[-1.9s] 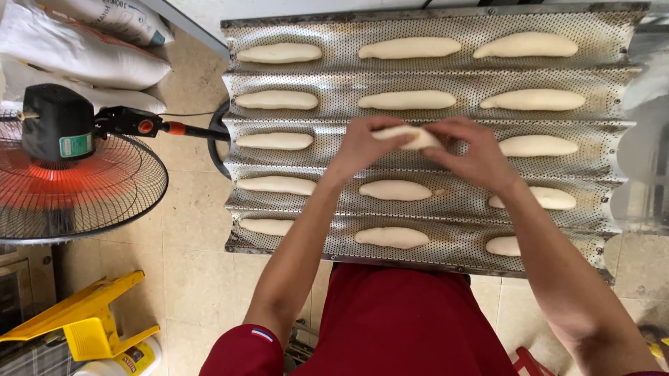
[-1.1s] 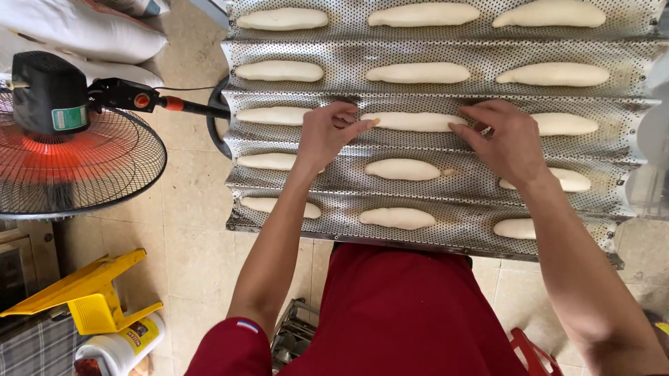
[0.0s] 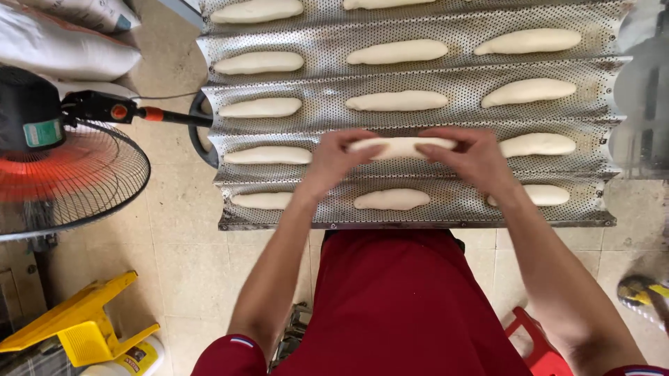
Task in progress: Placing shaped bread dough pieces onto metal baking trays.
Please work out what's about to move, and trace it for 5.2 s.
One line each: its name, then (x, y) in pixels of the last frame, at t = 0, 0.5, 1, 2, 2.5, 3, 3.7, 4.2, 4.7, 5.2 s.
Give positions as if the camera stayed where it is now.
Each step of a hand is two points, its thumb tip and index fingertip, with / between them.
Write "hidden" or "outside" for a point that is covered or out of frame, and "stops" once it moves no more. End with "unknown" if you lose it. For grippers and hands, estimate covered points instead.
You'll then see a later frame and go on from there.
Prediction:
shaped dough piece: (402, 147) (399, 150) (393, 159) (379, 151) stops
shaped dough piece: (391, 198) (391, 198) (391, 198) (374, 191) (375, 195) (379, 188) (388, 200) stops
shaped dough piece: (529, 42) (529, 42) (529, 42) (529, 42) (529, 42) (529, 42) (529, 42) (529, 42) (529, 42) (506, 32)
left hand: (380, 149)/(379, 138) (358, 153)/(354, 147) (353, 165)/(350, 157) (372, 202)/(370, 175) (338, 193)/(342, 180) (342, 189)/(336, 178) outside outside outside outside
right hand: (427, 152)/(426, 137) (446, 152)/(451, 139) (436, 163)/(439, 151) (398, 213)/(391, 184) (416, 199)/(416, 180) (425, 192)/(423, 181) outside outside outside (525, 35)/(520, 20)

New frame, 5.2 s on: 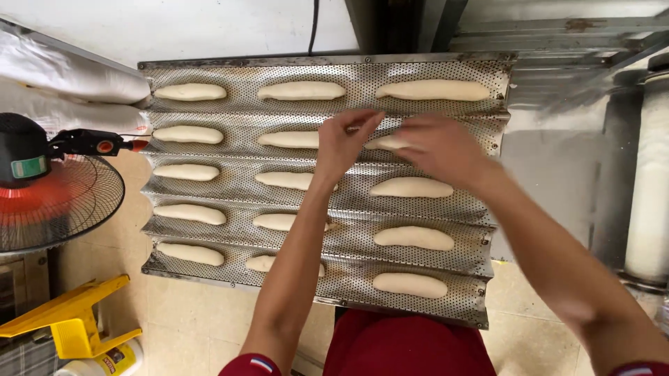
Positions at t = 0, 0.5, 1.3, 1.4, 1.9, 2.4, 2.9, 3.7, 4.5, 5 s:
shaped dough piece: (391, 143) (407, 139) (426, 145) (428, 145) (425, 152) stops
shaped dough piece: (412, 188) (412, 188) (412, 188) (412, 188) (392, 195) (427, 192) (439, 199) (422, 234) stops
shaped dough piece: (414, 238) (414, 238) (414, 238) (414, 238) (414, 238) (414, 238) (414, 238) (398, 241) (423, 234) (423, 228)
left hand: (379, 117)/(376, 108) (408, 136)/(401, 131) (385, 143)/(374, 142) (380, 145)/(364, 137) (384, 179)/(391, 182) (413, 188)/(416, 174) (393, 187)/(391, 178) (393, 233)/(399, 234) (382, 247)/(385, 236) (377, 257)/(374, 241)
right hand: (401, 150)/(398, 137) (419, 154)/(412, 134) (466, 158)/(467, 137) (464, 162)/(466, 139) (389, 208)/(386, 191) (442, 204)/(437, 176) (477, 205)/(478, 187) (400, 263)/(391, 248) (465, 260)/(465, 243) (461, 266)/(462, 251)

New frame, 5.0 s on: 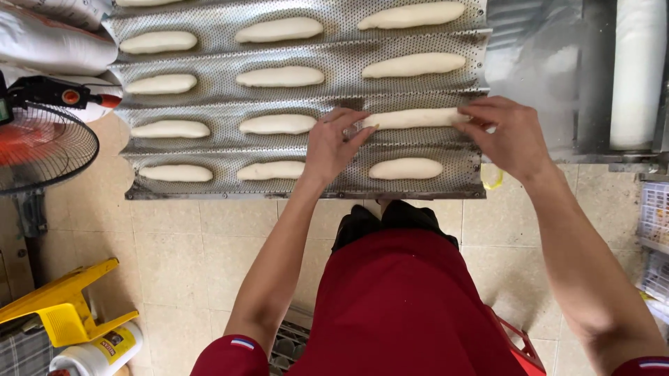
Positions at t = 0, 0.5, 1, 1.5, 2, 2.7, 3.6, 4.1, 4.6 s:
shaped dough piece: (406, 168) (407, 157) (423, 148) (420, 152) (411, 156) hidden hidden hidden hidden
shaped dough piece: hidden hidden hidden hidden hidden hidden outside outside (181, 262)
shaped dough piece: hidden hidden hidden hidden hidden hidden outside outside (166, 345)
left hand: (372, 129)/(367, 116) (394, 147)/(398, 150) (405, 148)/(407, 134) (366, 155)/(365, 148) (367, 162)/(367, 158) outside outside outside outside
right hand: (454, 130)/(455, 115) (402, 171)/(394, 152) (444, 155)/(439, 132) (471, 156)/(469, 141) (452, 158)/(450, 147) (221, 320)/(216, 318) outside unknown

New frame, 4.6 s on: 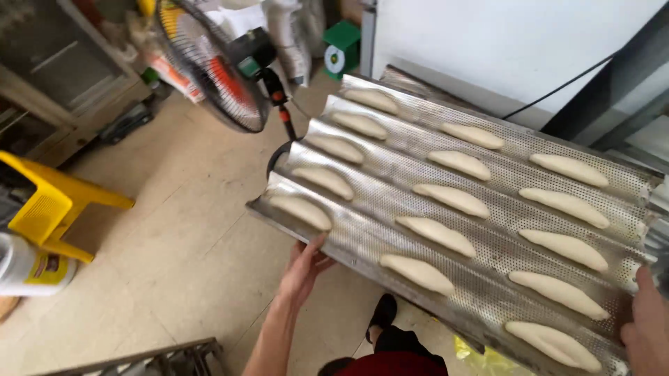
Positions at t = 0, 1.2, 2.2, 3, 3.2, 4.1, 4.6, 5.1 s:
perforated metal baguette tray: (450, 214) (470, 171) stops
shaped dough piece: (372, 100) (409, 74) (431, 79) (418, 71) stops
shaped dough piece: (360, 124) (411, 99) (411, 99) (398, 88) (403, 91) (400, 92) (394, 83) (394, 83)
shaped dough piece: (337, 148) (377, 110) (377, 110) (377, 110) (377, 110) (377, 110) (356, 105) (377, 98)
shaped dough piece: (324, 182) (362, 148) stops
shaped dough piece: (301, 212) (339, 171) stops
shaped dough piece: (474, 136) (516, 125) stops
shaped dough piece: (460, 164) (496, 143) stops
shaped dough piece: (453, 200) hidden (474, 164) stops
shaped dough piece: (437, 235) (455, 197) stops
left hand: (319, 238)/(320, 230) (408, 63)/(407, 67) (412, 67)/(412, 73) (402, 78)/(402, 94) (402, 94)/(403, 94) (380, 88)/(375, 79) (365, 94)/(368, 103) (373, 95)/(380, 95)
right hand: (667, 269)/(654, 275) (414, 84)/(411, 71) (445, 87)/(452, 83) (389, 94)/(392, 84) (401, 105)/(411, 91) (423, 116)/(431, 108) (355, 119)/(356, 109) (384, 118)/(391, 106)

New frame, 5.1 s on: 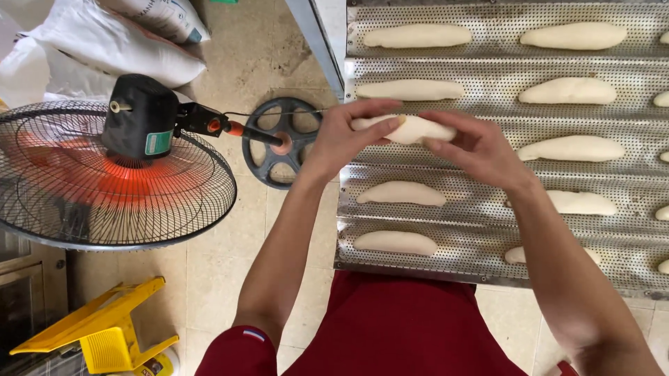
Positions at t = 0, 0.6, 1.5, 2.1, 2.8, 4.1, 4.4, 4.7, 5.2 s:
shaped dough piece: (406, 128) (413, 140) (416, 128) stops
shaped dough piece: (401, 193) (401, 193) (402, 185) (409, 198) (662, 131) stops
shaped dough piece: (396, 242) (396, 242) (396, 242) (396, 242) (393, 240) (494, 227) stops
shaped dough piece: (573, 37) (573, 37) hidden hidden hidden (580, 29) (595, 18) (616, 13) (639, 8)
left hand: (396, 126)/(397, 113) (369, 137)/(359, 130) (397, 179)/(396, 159) (368, 192)/(354, 173) (390, 238)/(384, 221) (529, 58)/(513, 58) outside/(568, 14) (609, 23)/(580, 10) (590, 0)/(571, 5)
right hand: (427, 148)/(421, 120) (454, 154)/(459, 132) (426, 202)/(421, 172) (449, 210)/(458, 183) (411, 254)/(407, 226) (569, 47)/(574, 23) (590, 23)/(583, 7) (621, 34)/(614, 4) outside/(665, 1)

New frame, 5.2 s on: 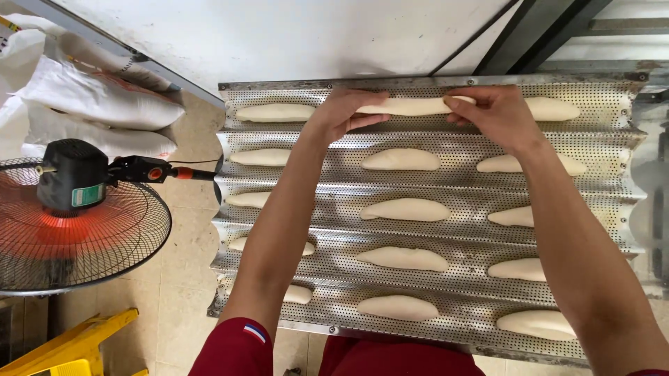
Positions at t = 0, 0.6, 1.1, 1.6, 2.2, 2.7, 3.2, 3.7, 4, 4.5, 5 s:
shaped dough piece: (413, 106) (402, 114) (397, 111) (397, 111) (397, 111) (397, 111) (397, 111) (397, 111) (397, 111) (397, 111) hidden
shaped dough piece: (406, 210) (406, 210) (406, 210) (406, 210) (406, 210) (373, 200) (400, 190) (400, 197) (391, 196) stops
shaped dough piece: (403, 258) (403, 258) (403, 258) (403, 258) (403, 258) (403, 258) (403, 258) (403, 258) (403, 258) (393, 235) (396, 230)
left hand: (383, 96)/(385, 94) (368, 110)/(362, 107) (384, 138)/(390, 148) (384, 145)/(384, 134) (361, 158)/(357, 149) (372, 181)/(373, 172) (402, 193)/(399, 179) (367, 199)/(363, 184) (354, 210)/(352, 188) (380, 232)/(383, 226) (367, 229)/(370, 218)
right hand: (452, 102)/(449, 95) (438, 123)/(440, 112) (394, 172)/(390, 148) (424, 154)/(424, 136) (443, 159)/(447, 145) (374, 211)/(366, 199) (423, 207)/(420, 182) (442, 206)/(446, 190) (407, 237)/(406, 219) (392, 254)/(385, 238) (414, 247)/(414, 223)

